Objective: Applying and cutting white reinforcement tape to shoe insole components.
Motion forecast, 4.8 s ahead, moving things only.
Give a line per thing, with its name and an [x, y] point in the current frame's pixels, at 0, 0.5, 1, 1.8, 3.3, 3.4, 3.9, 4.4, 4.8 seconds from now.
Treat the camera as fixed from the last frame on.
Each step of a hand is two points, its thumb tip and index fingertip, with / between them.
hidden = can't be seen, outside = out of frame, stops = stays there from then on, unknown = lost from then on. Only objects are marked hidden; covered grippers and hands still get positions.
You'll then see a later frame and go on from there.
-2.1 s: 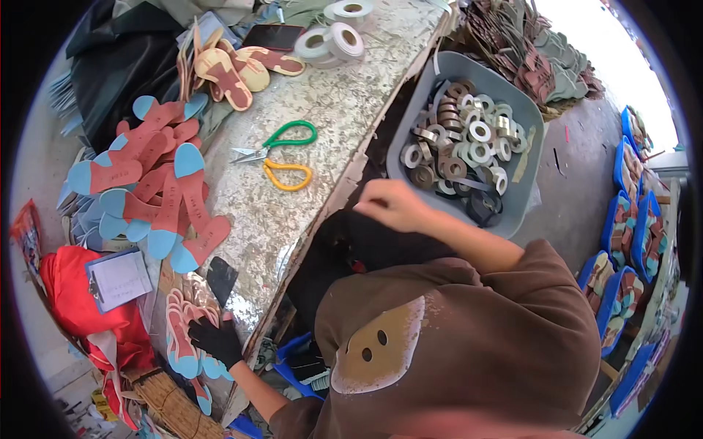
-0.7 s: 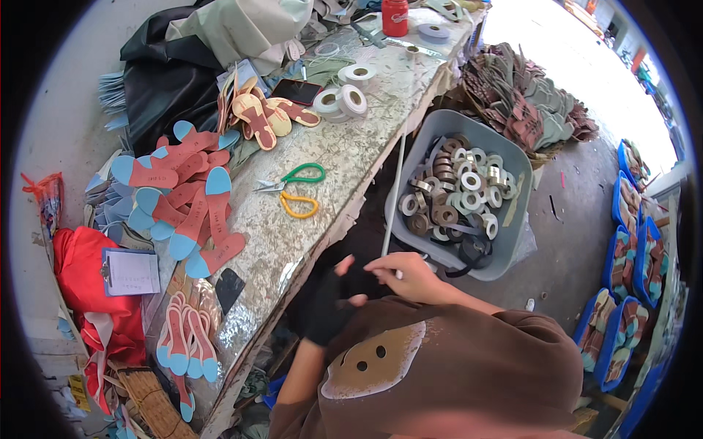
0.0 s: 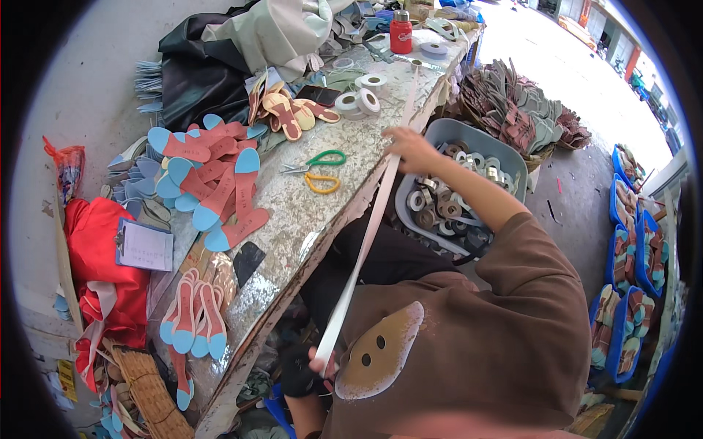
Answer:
green and yellow handled scissors: [315, 171] [315, 171] [315, 171] [323, 173] [364, 233] [355, 206] [325, 162] stops
long white tape strip: [366, 244] [383, 245] [378, 267] [349, 256] [362, 255] [368, 253] [352, 261] [351, 265] [333, 254]
red insole with blue toe: [237, 229] [237, 229] [237, 229] [237, 229] [237, 229] [237, 229] [241, 228] [235, 240] [277, 249]
left hand: [318, 361]/[326, 365] [250, 366]/[275, 354] [223, 294]/[229, 281] [301, 270]/[296, 265] [332, 260]/[335, 263] [337, 262]/[339, 264] [250, 229]/[244, 226] [216, 253]/[214, 249] [266, 252]/[260, 252]
right hand: [399, 162]/[390, 155] [461, 157]/[454, 147] [467, 244]/[452, 237] [339, 169]/[331, 163] [365, 247]/[356, 230] [349, 215]/[339, 196] [312, 252]/[315, 256] [309, 227]/[311, 238] [283, 237]/[290, 246]

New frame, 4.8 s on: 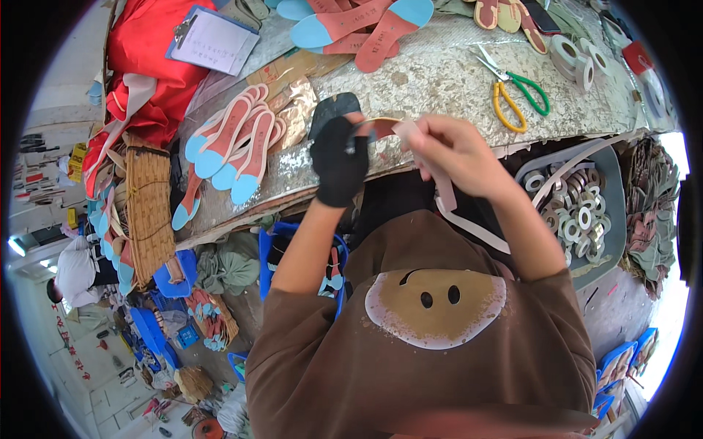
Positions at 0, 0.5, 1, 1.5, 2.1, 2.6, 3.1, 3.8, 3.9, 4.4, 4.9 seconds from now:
long white tape strip: [450, 209] [440, 201] [438, 200] [442, 205] [454, 207] [471, 211] [482, 222] [514, 221] [515, 214] [505, 210] [509, 200]
red insole with blue toe: [382, 127] [408, 129] [406, 130] [413, 131] [422, 130] [437, 141] [446, 153] [389, 172] [395, 177] [396, 188] [363, 186]
left hand: [368, 125]/[360, 122] [381, 126]/[375, 104] [384, 120]/[382, 110] [385, 115]/[384, 114] [410, 123]/[411, 119] [429, 133]/[436, 129] [451, 157]/[439, 145] [373, 143]/[387, 141] [391, 142]/[396, 135] [385, 148]/[393, 152] [402, 172]/[394, 159]
right hand: [409, 140]/[408, 152] [395, 113]/[390, 108] [392, 113]/[391, 101] [415, 119]/[420, 114] [446, 124]/[441, 116] [469, 129]/[468, 125] [469, 137]/[501, 145] [407, 160]/[412, 158] [404, 161]/[411, 155] [423, 189]/[430, 187] [434, 183]/[429, 180]

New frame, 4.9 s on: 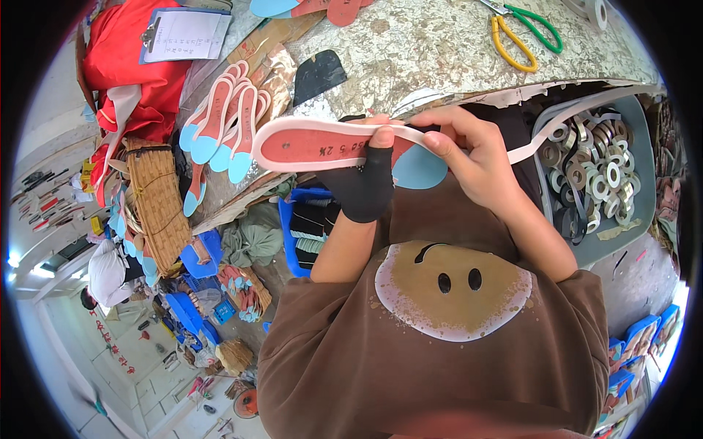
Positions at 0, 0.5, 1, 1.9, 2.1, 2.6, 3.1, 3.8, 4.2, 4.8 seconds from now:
green and yellow handled scissors: [511, 22] [511, 22] [510, 22] [448, 186] [447, 182] [454, 173] [478, 136] [485, 8] stops
long white tape strip: [521, 154] [526, 149] [470, 149] [487, 141] [492, 141] [493, 142] [472, 134] stops
red insole with blue toe: [349, 148] [363, 155] [317, 131] [365, 168] [408, 198] [383, 196] [322, 162] [338, 136] [332, 155] [243, 139]
red insole with blue toe: [344, 10] [344, 10] [344, 10] [344, 10] [344, 10] [344, 10] [344, 10] [344, 10] [344, 10] outside
left hand: [381, 129]/[372, 115] [378, 152]/[413, 144] [308, 111]/[339, 110] [396, 141]/[383, 132] [413, 167]/[399, 151] [409, 161]/[385, 144] [349, 149]/[358, 136] [346, 117]/[359, 116] [293, 129]/[324, 134] [360, 6]/[338, 3]
right hand: [425, 137]/[421, 134] [437, 160]/[437, 147] [525, 39]/[528, 15] [432, 211]/[436, 163] [430, 206]/[439, 158] [445, 200]/[439, 157] [460, 164]/[458, 120] [419, 131]/[428, 133] [384, 184]/[392, 176] [496, 40]/[498, 17]

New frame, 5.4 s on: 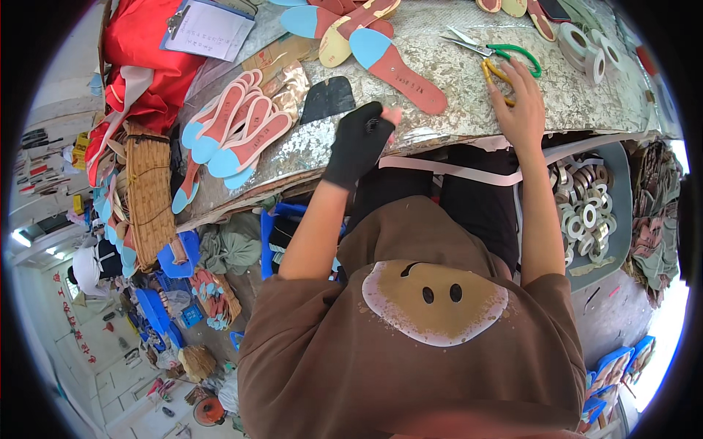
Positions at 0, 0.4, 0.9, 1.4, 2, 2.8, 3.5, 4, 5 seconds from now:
long white tape strip: [461, 172] [480, 175] [483, 175] [491, 180] [470, 124] [477, 128] [549, 142] [574, 142] [456, 136]
red insole with blue toe: [398, 72] [398, 72] [398, 72] [391, 79] [406, 108] [407, 109] [419, 108] [440, 116] [420, 150]
left hand: [397, 115]/[393, 124] [413, 320]/[422, 318] [472, 287]/[457, 281] [374, 51]/[375, 37] [378, 104]/[374, 80] [379, 96]/[377, 89] [405, 100]/[410, 96] [424, 110]/[429, 104] [425, 151]/[408, 141]
right hand: [495, 84]/[503, 66] [380, 184]/[390, 171] [389, 169]/[393, 158] [410, 192]/[422, 187] [390, 84]/[386, 80] [402, 88]/[408, 81] [428, 99]/[434, 95] [462, 102]/[456, 99] [461, 130]/[491, 147]

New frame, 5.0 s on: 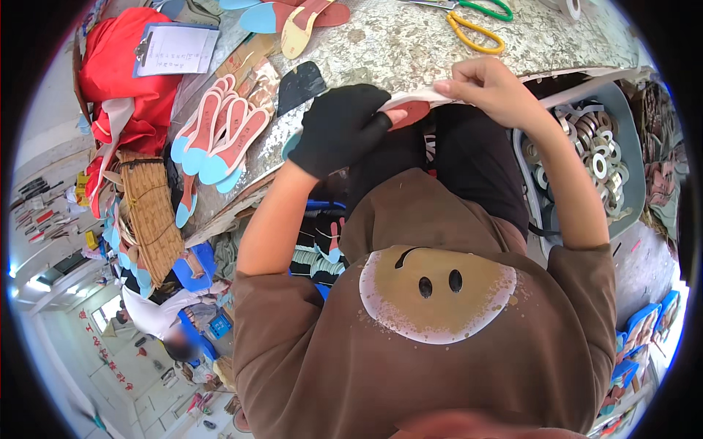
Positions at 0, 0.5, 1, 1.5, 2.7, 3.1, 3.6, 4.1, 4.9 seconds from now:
green and yellow handled scissors: [466, 15] [466, 15] [466, 15] [466, 15] [466, 15] [466, 15] [466, 15] [470, 33] [384, 187]
long white tape strip: [434, 95] [510, 116] [496, 115] [513, 114] [507, 122] [499, 142] [384, 192] [393, 188] [459, 197]
red insole with blue toe: [393, 114] [340, 147] [355, 155] [354, 141] [283, 201] [233, 199] [205, 196] [248, 162] [332, 203]
left hand: [401, 116]/[383, 110] [330, 119]/[346, 111] [337, 106]/[353, 109] [389, 135]/[386, 119] [283, 237]/[328, 183] [227, 236]/[261, 168] [182, 182]/[202, 140] [246, 145]/[272, 137] [342, 165]/[320, 154]
right hand: [435, 86]/[474, 99] [386, 119]/[390, 115] [382, 140]/[392, 132] [409, 130]/[405, 125] [610, 76]/[619, 73] [625, 131]/[632, 144] [543, 111]/[547, 101] [488, 45]/[474, 21] [372, 215]/[377, 163]

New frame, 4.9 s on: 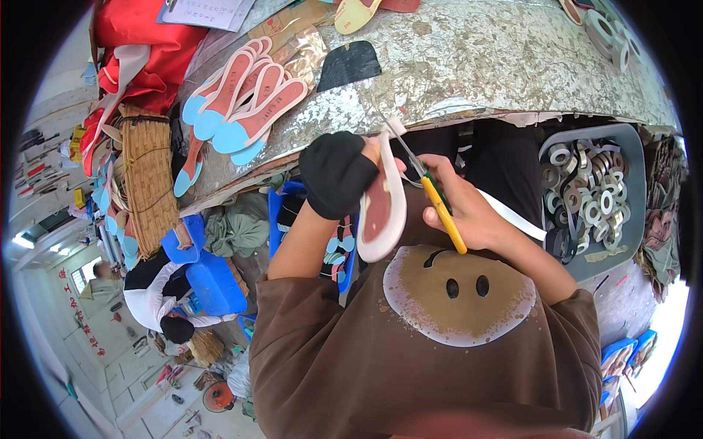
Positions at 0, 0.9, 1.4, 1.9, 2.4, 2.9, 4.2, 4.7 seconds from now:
green and yellow handled scissors: [431, 190] [533, 49] stops
long white tape strip: [511, 216] [441, 179] [442, 177] [410, 173] [449, 167] [452, 166] [472, 170] [491, 181]
red insole with blue toe: [382, 198] [338, 144] [243, 95] [232, 105] stops
red insole with blue toe and yellowish underside: [359, 10] [359, 10] [359, 10] outside [414, 79] [407, 82] [421, 83] [431, 82]
left hand: [394, 158]/[378, 142] [351, 127]/[361, 120] [248, 72]/[250, 75] [378, 18]/outside [385, 74]/[395, 59] [391, 79]/[390, 64] [390, 66]/[386, 64] [416, 73]/[421, 68]
right hand: [415, 216]/[422, 163] [434, 151]/[430, 143] [446, 137]/[449, 133] [448, 161]/[450, 152] [467, 109]/[462, 88] [393, 48]/[391, 52] [428, 70]/[433, 66] [455, 78]/[451, 67]

